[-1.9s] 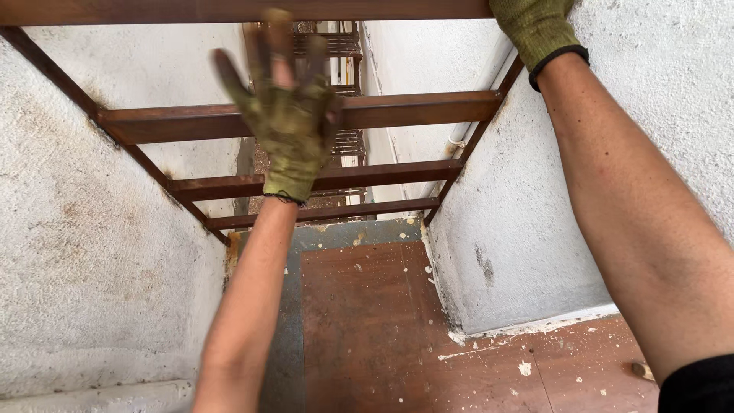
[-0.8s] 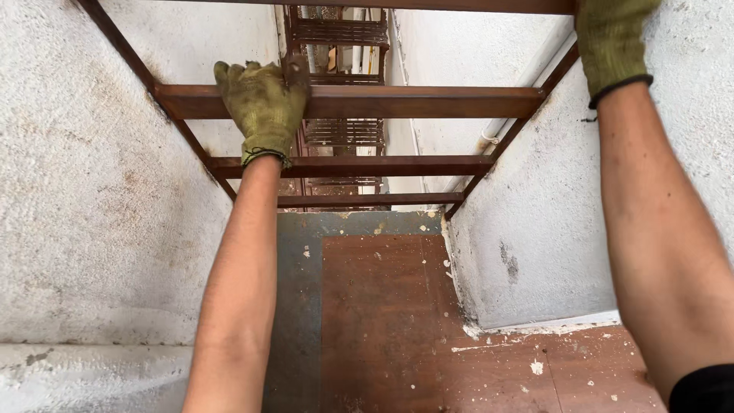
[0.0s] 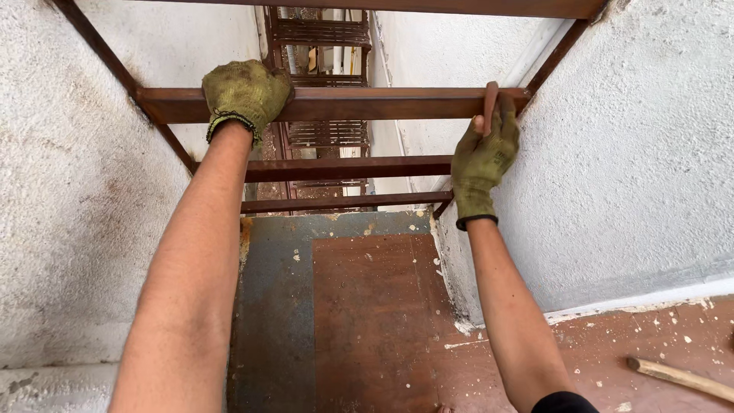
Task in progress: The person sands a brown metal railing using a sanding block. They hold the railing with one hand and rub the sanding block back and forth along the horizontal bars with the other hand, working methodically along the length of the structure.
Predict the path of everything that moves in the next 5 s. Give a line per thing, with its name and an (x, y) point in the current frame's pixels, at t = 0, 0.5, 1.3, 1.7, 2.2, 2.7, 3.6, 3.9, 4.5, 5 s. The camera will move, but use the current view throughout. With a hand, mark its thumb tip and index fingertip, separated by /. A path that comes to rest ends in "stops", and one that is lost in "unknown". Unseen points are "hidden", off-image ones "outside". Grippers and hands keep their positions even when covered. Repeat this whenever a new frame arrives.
folded reddish-brown sandpaper: (490, 108) (508, 112) (484, 141) (519, 97) (513, 96) (523, 116) (506, 134) (506, 117) stops
right hand: (477, 121)/(490, 94) (492, 121)/(514, 101) (492, 123)/(486, 136) (511, 102)/(510, 112) (505, 104)/(500, 113) (511, 116)/(514, 111) (491, 135)/(479, 139) (484, 129)/(490, 127) (500, 116)/(511, 100) (495, 123)/(502, 121)

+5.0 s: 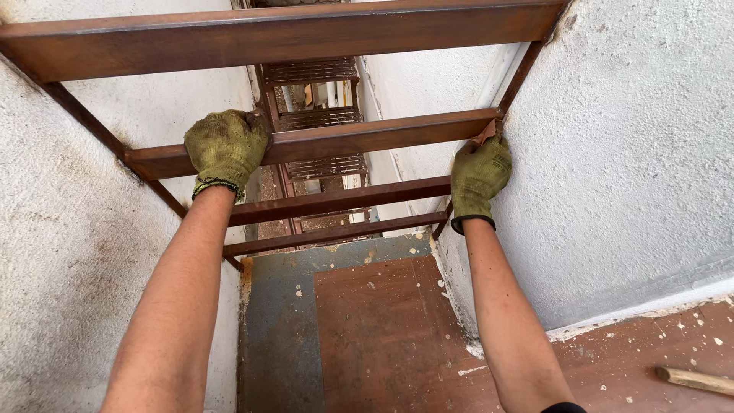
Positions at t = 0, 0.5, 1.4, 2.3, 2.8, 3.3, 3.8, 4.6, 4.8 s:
folded reddish-brown sandpaper: (486, 133) (480, 137) (478, 140) (492, 135) (481, 137) (470, 161) (476, 157) (491, 135) (489, 125)
right hand: (477, 139)/(483, 137) (472, 145)/(478, 145) (476, 144)/(478, 135) (480, 142)/(486, 138) (476, 139)/(486, 134) (467, 164)/(473, 159) (471, 159)/(475, 155) (482, 140)/(483, 146) (482, 132)/(484, 141)

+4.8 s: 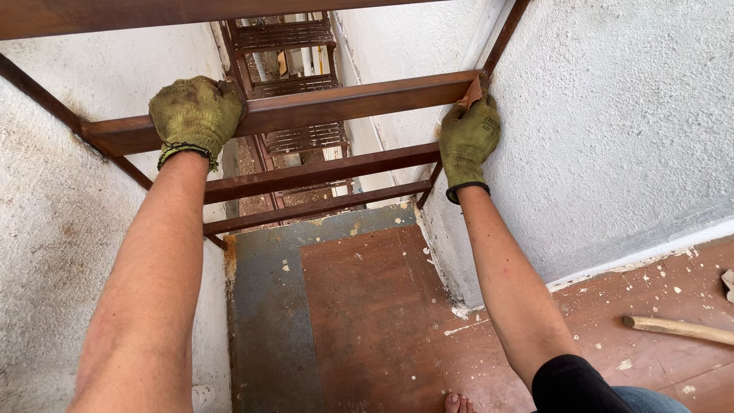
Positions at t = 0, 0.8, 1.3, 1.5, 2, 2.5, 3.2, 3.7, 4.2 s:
folded reddish-brown sandpaper: (471, 94) (475, 101) (466, 115) (475, 114) (471, 103) (463, 99) (440, 117) (476, 114) (482, 118)
right hand: (465, 101)/(466, 111) (464, 106)/(465, 114) (456, 119)/(459, 127) (462, 119)/(463, 123) (461, 109)/(461, 122) (455, 108)/(457, 116) (436, 120)/(444, 119) (464, 122)/(478, 116) (466, 123)/(466, 120)

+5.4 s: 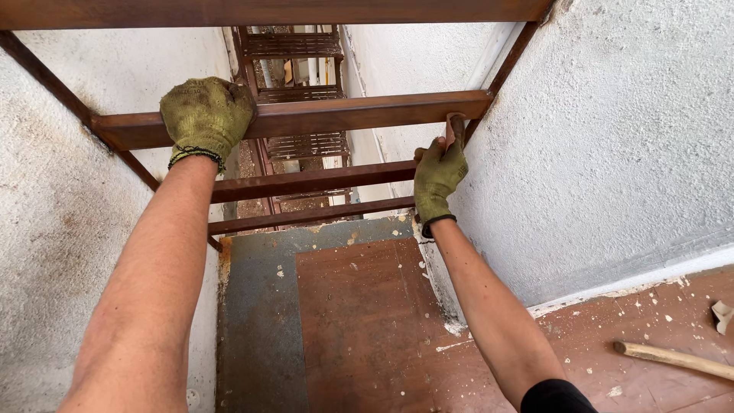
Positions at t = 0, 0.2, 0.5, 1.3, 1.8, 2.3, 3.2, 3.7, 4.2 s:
folded reddish-brown sandpaper: (452, 131) (487, 134) (474, 120) (483, 96) (464, 88) (469, 76) (452, 92) (419, 94) (301, 102)
right hand: (441, 138)/(453, 121) (467, 134)/(476, 116) (459, 127)/(465, 119) (477, 108)/(475, 75) (456, 100)/(454, 80) (461, 85)/(472, 68) (462, 121)/(452, 79) (432, 118)/(393, 92) (324, 127)/(283, 88)

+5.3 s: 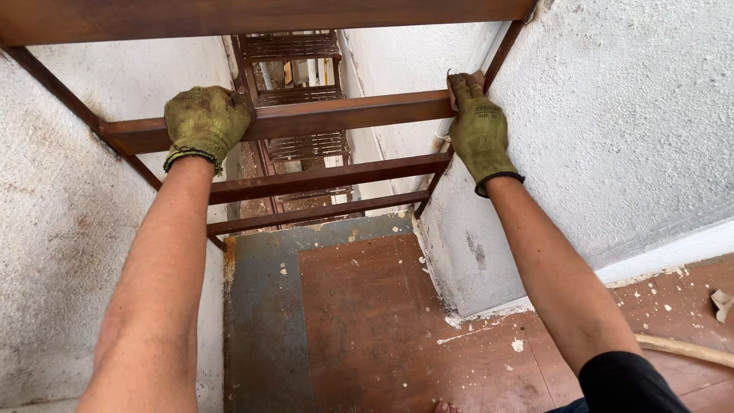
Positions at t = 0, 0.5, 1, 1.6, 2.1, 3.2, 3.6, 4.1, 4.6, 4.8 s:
left hand: (242, 94)/(224, 124) (244, 95)/(224, 126) (245, 98)/(225, 127) (377, 96)/(348, 121) (467, 108)/(452, 75) (403, 151)/(432, 143) (408, 139)/(454, 137) (249, 107)/(225, 125) (268, 96)/(221, 75) (321, 153)/(337, 93)
right hand: (466, 107)/(452, 70) (457, 99)/(465, 79) outside outside/(475, 5) outside/(476, 13) outside/(477, 11) outside/(473, 10) outside/(477, 3) outside outside

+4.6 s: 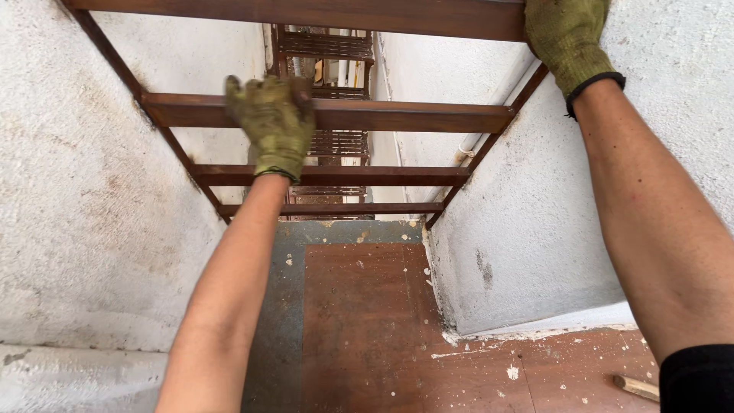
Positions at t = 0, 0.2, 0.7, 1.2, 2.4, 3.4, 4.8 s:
folded reddish-brown sandpaper: hidden hidden (525, 132) (426, 125) (420, 123) (325, 128) (359, 140)
left hand: (316, 83)/(274, 57) (356, 146)/(382, 89) (273, 157)/(249, 126) (274, 155)/(249, 119) (267, 151)/(235, 115) (265, 155)/(233, 120) (265, 145)/(237, 119)
right hand: outside/(538, 10) outside/(541, 9) (513, 137)/(529, 124) (417, 115)/(413, 121) (426, 112)/(414, 122) (333, 116)/(323, 130) (358, 128)/(354, 135)

